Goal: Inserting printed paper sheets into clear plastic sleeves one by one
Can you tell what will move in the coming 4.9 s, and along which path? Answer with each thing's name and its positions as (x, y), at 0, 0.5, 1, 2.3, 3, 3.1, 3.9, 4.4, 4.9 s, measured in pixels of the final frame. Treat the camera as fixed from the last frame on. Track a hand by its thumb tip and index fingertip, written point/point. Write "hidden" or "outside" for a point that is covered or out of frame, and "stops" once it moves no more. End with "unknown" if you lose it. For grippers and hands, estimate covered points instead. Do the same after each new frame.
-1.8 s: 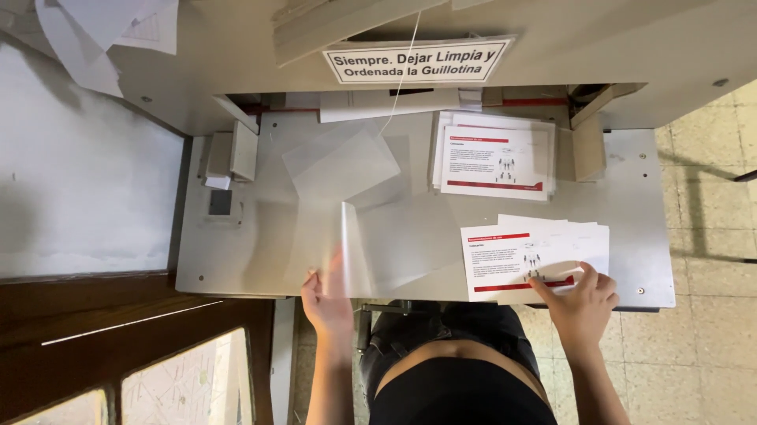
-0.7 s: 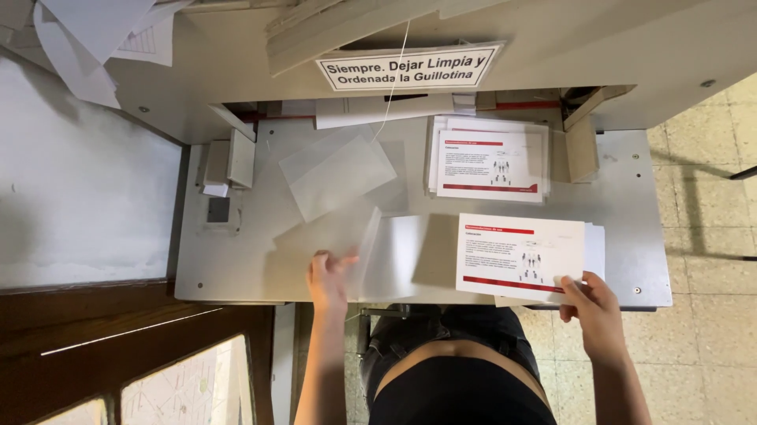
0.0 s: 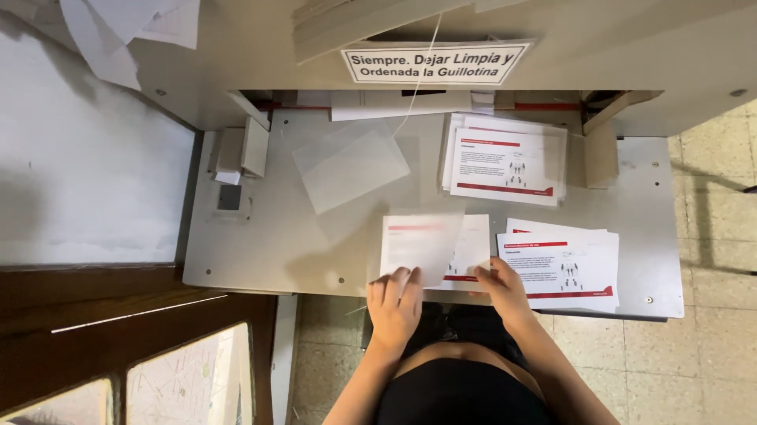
clear plastic sleeve: (431, 250) (420, 251) stops
printed sheet with red stripes: (436, 251) (425, 251) stops
left hand: (415, 278)/(418, 273) (411, 285)/(413, 278) (422, 289)/(426, 275) (423, 291)/(427, 276) (426, 292)/(429, 275) stops
right hand: (477, 267)/(478, 262) (466, 267)/(484, 280) (460, 273)/(457, 273) (458, 270)/(456, 260) (457, 271)/(454, 264) (457, 270)/(454, 265) (454, 270)/(452, 264) (459, 270)/(456, 266) (463, 273)/(460, 265)

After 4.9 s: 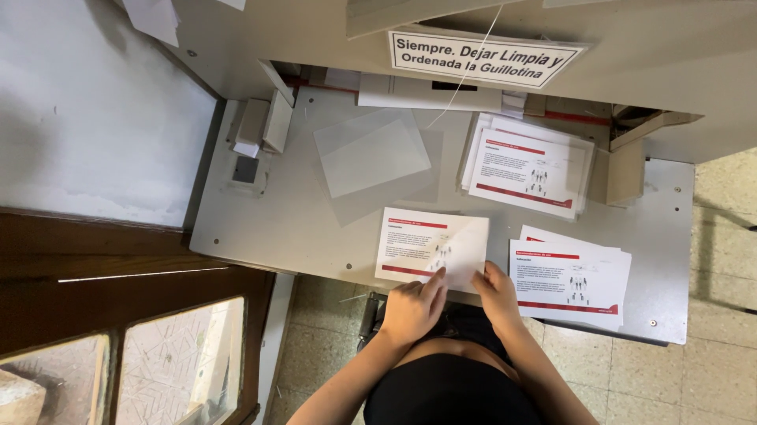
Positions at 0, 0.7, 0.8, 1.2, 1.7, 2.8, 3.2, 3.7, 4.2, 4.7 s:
left hand: (442, 288)/(442, 271) (429, 283)/(408, 246) (429, 282)/(408, 247) (432, 283)/(409, 246) (442, 280)/(430, 239) (486, 307)/(487, 260) (462, 286)/(481, 264) stops
right hand: (473, 274)/(471, 266) (469, 272)/(473, 266) (469, 273)/(474, 267) (469, 272)/(472, 265) (480, 267)/(491, 252) (479, 265)/(483, 261) stops

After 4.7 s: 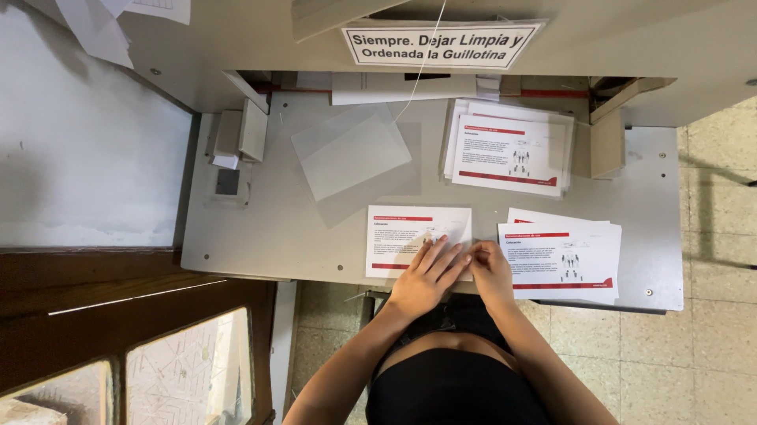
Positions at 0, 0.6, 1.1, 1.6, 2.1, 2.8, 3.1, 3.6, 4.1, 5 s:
left hand: (452, 273)/(467, 259) (454, 272)/(465, 257) (453, 274)/(465, 257) (456, 275)/(466, 259) (458, 276)/(466, 260) (455, 272)/(463, 257) (453, 273)/(461, 256) (424, 264)/(436, 245) (432, 265)/(444, 248) (442, 271)/(452, 253)
right hand: (468, 255)/(469, 250) (464, 251)/(457, 234) (464, 250)/(454, 237) (462, 249)/(457, 239) (465, 251)/(456, 237) (462, 251)/(452, 238) (460, 248)/(451, 240) (458, 243)/(460, 244) stops

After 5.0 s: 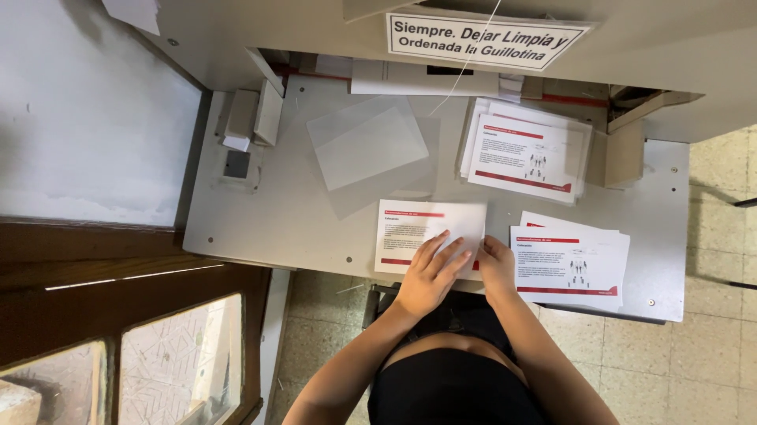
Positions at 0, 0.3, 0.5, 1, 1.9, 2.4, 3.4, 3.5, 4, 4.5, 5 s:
left hand: (459, 270)/(472, 253) (459, 271)/(472, 253) (461, 271)/(474, 254) (467, 272)/(479, 257) (460, 272)/(471, 254) (459, 271)/(471, 254) (458, 273)/(471, 256) (458, 274)/(470, 257) (462, 272)/(471, 250) (371, 226)/(375, 198) (372, 225)/(376, 195)
right hand: (473, 244)/(468, 246) (473, 243)/(467, 245) (472, 243)/(466, 242) (478, 251)/(469, 239) (471, 241)/(463, 238) (470, 243)/(462, 240) (470, 243)/(463, 241) (470, 242)/(463, 240) (465, 241)/(464, 239) (453, 244)/(466, 237) (453, 247)/(464, 240)

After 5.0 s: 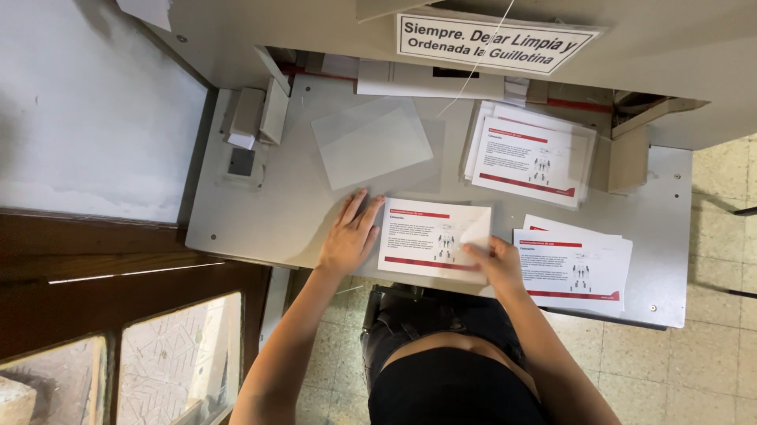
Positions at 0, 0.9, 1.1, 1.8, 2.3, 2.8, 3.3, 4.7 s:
left hand: (377, 226)/(381, 196) (377, 235)/(378, 197) (376, 235)/(378, 198) (377, 240)/(377, 200) (377, 250)/(378, 207) (376, 250)/(378, 208) (376, 251)/(379, 207) (384, 251)/(391, 219)
right hand: (457, 249)/(468, 242) (454, 248)/(464, 246) (457, 250)/(466, 247) (456, 246)/(468, 240) (470, 236)/(473, 241) (476, 237)/(477, 247) (474, 237)/(474, 247) (477, 244)/(495, 242)

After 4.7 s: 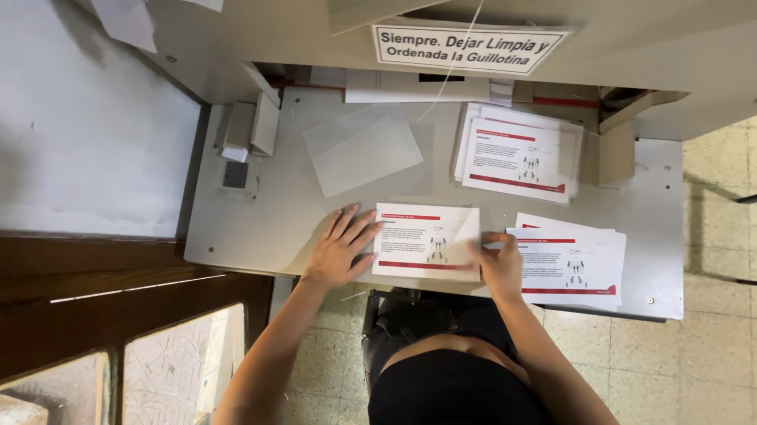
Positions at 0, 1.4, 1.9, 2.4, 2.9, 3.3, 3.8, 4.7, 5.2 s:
clear plastic sleeve: (426, 242) (430, 242) (430, 242) (432, 244) (439, 249) stops
left hand: (378, 256)/(383, 223) (454, 305)/(478, 284) (460, 281)/(463, 275) (469, 295)/(469, 275) (470, 274)/(470, 274) (458, 268)/(461, 270) (451, 277)/(456, 277) (454, 275)/(457, 280) (461, 274)/(464, 273)
right hand: (470, 244)/(488, 241) (494, 304)/(496, 305) (503, 284)/(500, 266) (495, 275)/(487, 260) (502, 280)/(495, 260) (500, 277)/(496, 261) (490, 299)/(486, 287) (478, 304)/(474, 301) (476, 274)/(475, 278)

